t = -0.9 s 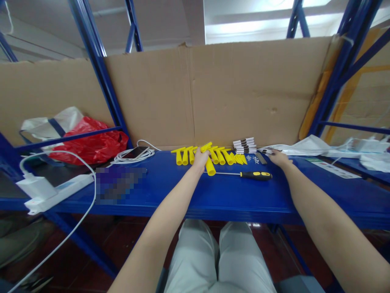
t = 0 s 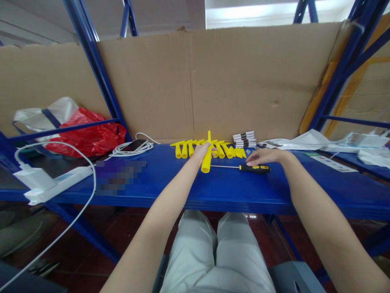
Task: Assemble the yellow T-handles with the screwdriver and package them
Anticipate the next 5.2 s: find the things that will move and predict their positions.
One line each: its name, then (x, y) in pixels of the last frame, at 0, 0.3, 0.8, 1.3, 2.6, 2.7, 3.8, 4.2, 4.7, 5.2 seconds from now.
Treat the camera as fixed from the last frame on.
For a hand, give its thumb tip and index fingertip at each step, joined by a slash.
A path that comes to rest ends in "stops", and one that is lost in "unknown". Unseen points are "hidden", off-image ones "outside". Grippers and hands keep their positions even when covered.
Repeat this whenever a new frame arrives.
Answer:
black and yellow screwdriver: (245, 168) (245, 168) (245, 168) (245, 157) (256, 147) stops
right hand: (245, 165)/(247, 164) (247, 171)/(245, 168) (247, 172)/(248, 169) (248, 160)/(246, 156) (258, 150)/(258, 145) stops

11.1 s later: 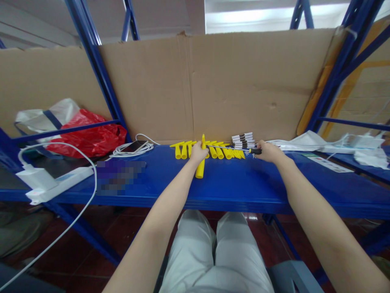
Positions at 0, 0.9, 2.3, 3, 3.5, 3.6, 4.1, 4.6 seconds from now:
right hand: (255, 154)/(256, 148) (256, 156)/(254, 152) (257, 154)/(255, 152) (256, 153)/(254, 149) (256, 155)/(256, 152) (256, 155)/(257, 152) (256, 157)/(256, 155) (256, 158)/(255, 156)

